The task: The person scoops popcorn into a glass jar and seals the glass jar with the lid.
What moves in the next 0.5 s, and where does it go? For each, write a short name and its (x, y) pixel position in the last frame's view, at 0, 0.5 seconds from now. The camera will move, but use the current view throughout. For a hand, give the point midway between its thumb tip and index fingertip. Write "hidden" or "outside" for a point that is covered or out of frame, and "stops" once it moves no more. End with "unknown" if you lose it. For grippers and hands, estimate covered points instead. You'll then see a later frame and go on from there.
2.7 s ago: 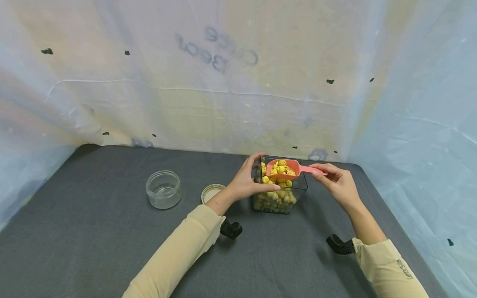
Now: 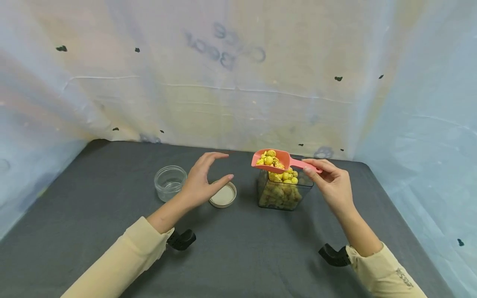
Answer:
pink plastic scoop: (281, 162) (268, 163)
left hand: (228, 167) (206, 170)
right hand: (303, 166) (289, 167)

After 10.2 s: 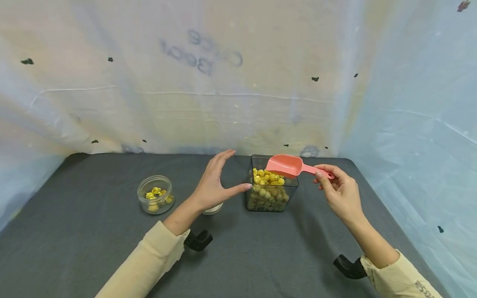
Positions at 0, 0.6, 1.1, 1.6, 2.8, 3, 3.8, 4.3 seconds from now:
pink plastic scoop: (294, 167) (294, 169) (293, 171) (292, 172) (290, 173) (289, 173) (280, 176) (281, 174)
left hand: (239, 168) (258, 168) stops
right hand: (313, 171) (312, 172) (310, 172) (309, 171) (305, 172) (302, 170) (292, 173) (293, 171)

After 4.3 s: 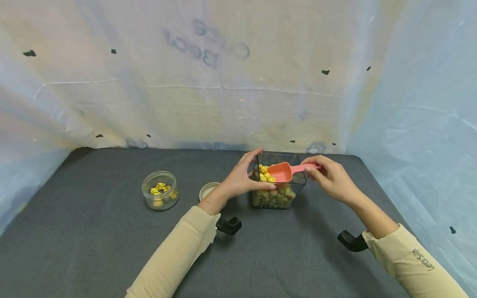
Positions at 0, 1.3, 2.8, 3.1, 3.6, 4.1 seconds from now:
right hand: (301, 169) (301, 167) (302, 168) (304, 168) (309, 169) (312, 170)

